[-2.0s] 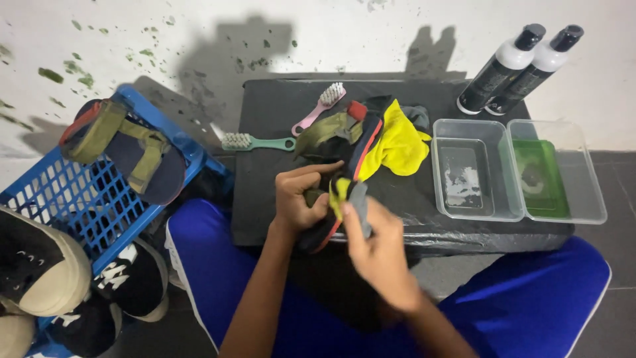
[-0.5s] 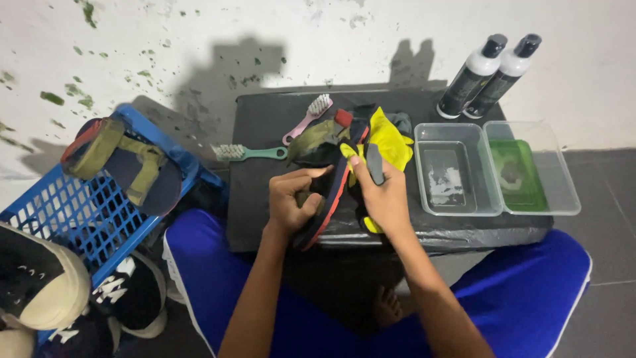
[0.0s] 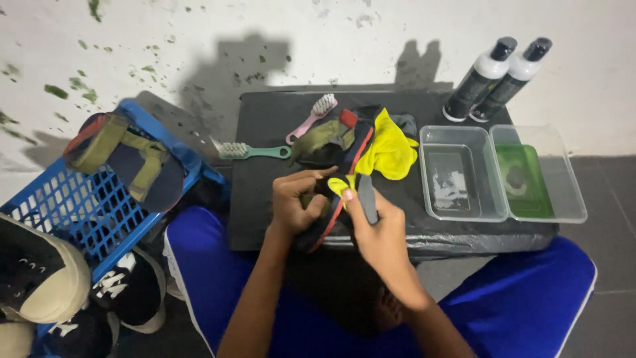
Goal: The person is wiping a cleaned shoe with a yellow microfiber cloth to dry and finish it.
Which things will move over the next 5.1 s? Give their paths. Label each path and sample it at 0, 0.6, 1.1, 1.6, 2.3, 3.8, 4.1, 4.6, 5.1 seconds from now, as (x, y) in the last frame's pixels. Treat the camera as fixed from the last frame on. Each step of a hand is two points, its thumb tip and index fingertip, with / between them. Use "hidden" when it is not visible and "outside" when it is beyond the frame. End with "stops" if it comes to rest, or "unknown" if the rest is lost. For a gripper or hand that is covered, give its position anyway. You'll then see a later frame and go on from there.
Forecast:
navy sandal with olive straps and red sole: (335, 167) (334, 168) (334, 168) (324, 178) (329, 178) (334, 174) stops
yellow and grey microfiber cloth: (357, 194) (320, 233) (343, 198) (362, 158) (377, 140) (376, 162) (382, 148) stops
right hand: (346, 198)/(346, 204) (304, 237)/(311, 257) (320, 196)/(332, 226) (352, 147)/(361, 181) (367, 125)/(374, 147) (358, 147)/(369, 161) (363, 133)/(376, 150) (365, 141)/(375, 157) (368, 137)/(377, 152)

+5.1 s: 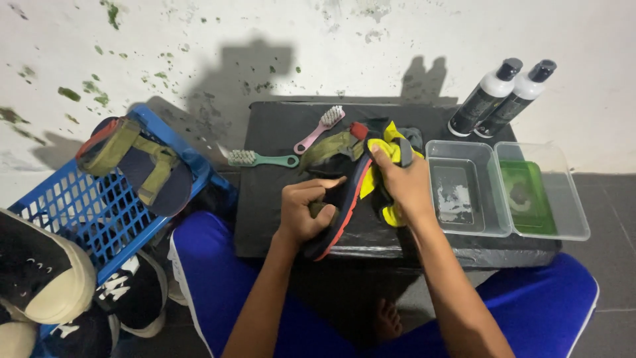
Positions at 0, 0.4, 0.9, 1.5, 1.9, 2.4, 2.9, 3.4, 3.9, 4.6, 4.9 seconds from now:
navy sandal with olive straps and red sole: (343, 184) (344, 183) (344, 183) (344, 188) (356, 186) (356, 185) (365, 187) (367, 196) (352, 196) (338, 213) (341, 214)
yellow and grey microfiber cloth: (393, 161) (391, 161) (386, 164) (376, 210) (357, 282) (400, 293) (411, 282) (403, 263) (395, 282) (369, 174) (371, 160)
left hand: (340, 205)/(314, 213) (341, 206)/(313, 213) (342, 208)/(313, 214) (342, 214)/(317, 217) (344, 216)/(333, 207) (344, 196)/(355, 180) (361, 167)/(360, 164) (385, 138)/(364, 174) (363, 155)/(347, 140) (341, 187)/(342, 165) (353, 178)/(349, 164)
right hand: (376, 149)/(385, 164) (374, 153)/(382, 165) (366, 151)/(377, 163) (351, 178)/(366, 191) (336, 263)/(336, 262) (405, 265)/(386, 263) (414, 274)/(410, 258) (426, 293)/(423, 258) (418, 273)/(398, 260) (355, 179)/(389, 128) (367, 161)/(359, 141)

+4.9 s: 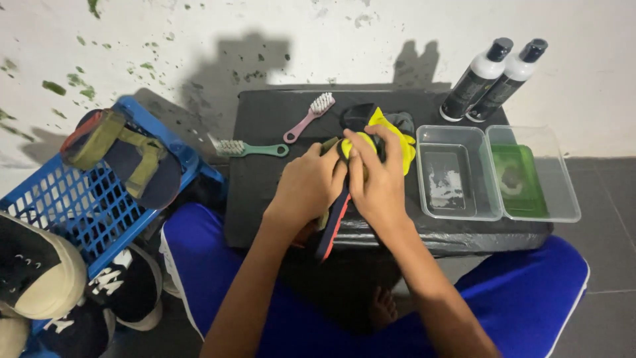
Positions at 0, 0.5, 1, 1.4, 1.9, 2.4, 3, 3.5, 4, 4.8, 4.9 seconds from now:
yellow and grey microfiber cloth: (360, 148) (371, 150) (369, 156) (352, 201) (369, 151) (374, 162) (374, 163) (376, 167) (345, 236) (338, 240) (333, 252)
left hand: (343, 168)/(340, 154) (340, 167)/(344, 141) (344, 177)/(352, 151) (338, 176)/(349, 149) (337, 181)/(351, 150) (336, 183)/(348, 152) (337, 186)/(348, 154) (338, 183)/(350, 152) (337, 187)/(351, 155) (333, 183)/(346, 151) (333, 183)/(346, 151)
right hand: (356, 150)/(347, 129) (343, 112)/(342, 108) (357, 141)/(363, 131) (339, 205)/(345, 188) (355, 131)/(359, 124) (366, 141)/(369, 138) (363, 144)/(368, 146) (371, 142)/(373, 142) (331, 233)/(336, 227) (325, 239)/(327, 230) (319, 252)/(322, 243)

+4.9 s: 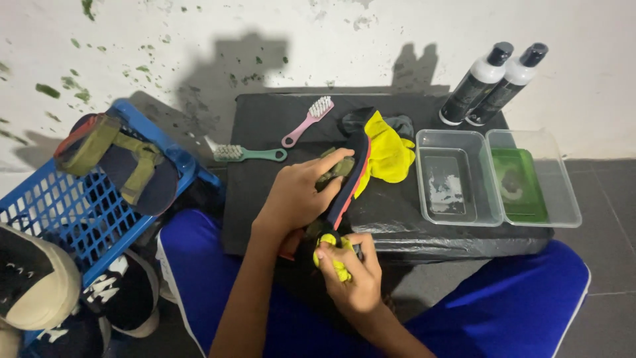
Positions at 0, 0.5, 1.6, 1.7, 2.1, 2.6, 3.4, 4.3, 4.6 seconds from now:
navy sandal with olive straps and red sole: (338, 196) (336, 198) (351, 200) (351, 197) (350, 165) (358, 161) (364, 162) (371, 156) (383, 160)
yellow and grey microfiber cloth: (335, 256) (361, 197) (364, 271) (378, 270) (389, 237) (360, 208) (368, 217) (376, 206) (381, 224)
left hand: (335, 184)/(349, 152) (336, 183)/(351, 149) (346, 185)/(359, 152) (349, 180)/(360, 145) (351, 138)/(358, 109) (356, 133)/(364, 105) (362, 136)/(369, 110) (369, 141)/(379, 105) (382, 151)/(390, 109)
right hand: (320, 255)/(323, 246) (348, 191)/(350, 189) (347, 269)/(348, 260) (363, 258)/(364, 252) (376, 223)/(387, 201) (351, 202)/(353, 191) (362, 208)/(363, 203) (369, 193)/(375, 186) (374, 212)/(382, 207)

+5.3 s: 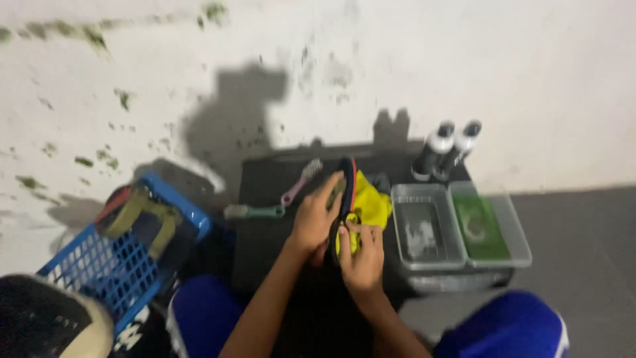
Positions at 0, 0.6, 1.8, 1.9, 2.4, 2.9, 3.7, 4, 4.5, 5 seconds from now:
navy sandal with olive straps and red sole: (341, 207) (335, 210) (342, 214) (342, 215) (339, 220) (324, 243) (307, 254) stops
yellow and grey microfiber cloth: (348, 237) (343, 251) (359, 240) (358, 249) (370, 340) (374, 329) (337, 202) (336, 201) (321, 237) (324, 232)
left hand: (338, 198)/(342, 173) (330, 193)/(332, 170) (333, 197)/(335, 171) (335, 196)/(335, 171) (337, 205)/(340, 174) (335, 261)/(336, 228) (319, 296)/(271, 271) (318, 296)/(287, 289) (323, 296)/(286, 278) (321, 293)/(284, 271)
right hand: (341, 228)/(347, 231) (338, 242)/(340, 248) (359, 208)/(350, 209) (360, 223)/(351, 223) (364, 309)/(354, 307) (398, 327)/(373, 285) (337, 220)/(333, 189) (333, 209)/(335, 190) (311, 236)/(306, 219) (322, 237)/(313, 215)

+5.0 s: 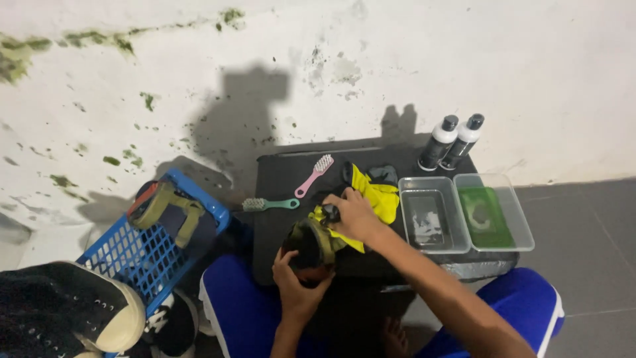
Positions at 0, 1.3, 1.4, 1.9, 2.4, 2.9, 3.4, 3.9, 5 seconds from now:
navy sandal with olive straps and red sole: (318, 238) (322, 231) (321, 229) (320, 230) (317, 231) (321, 224) (328, 215) stops
yellow and grey microfiber cloth: (336, 221) (343, 220) (340, 215) (337, 215) (349, 207) (356, 231) (351, 233) (344, 231) (348, 224)
left hand: (330, 276)/(297, 253) (332, 272)/(305, 254) (331, 271)/(305, 256) (331, 272)/(304, 257) (329, 269)/(298, 249) (328, 268)/(289, 242) (326, 272)/(289, 243) (316, 259)/(297, 241) (303, 257)/(297, 243)
right hand: (334, 225)/(326, 205) (346, 224)/(328, 213) (337, 217)/(328, 205) (332, 217)/(332, 204) (361, 191)/(364, 195) (375, 237)/(376, 235) (286, 266)/(322, 235) (280, 264)/(303, 243) (286, 251)/(318, 251)

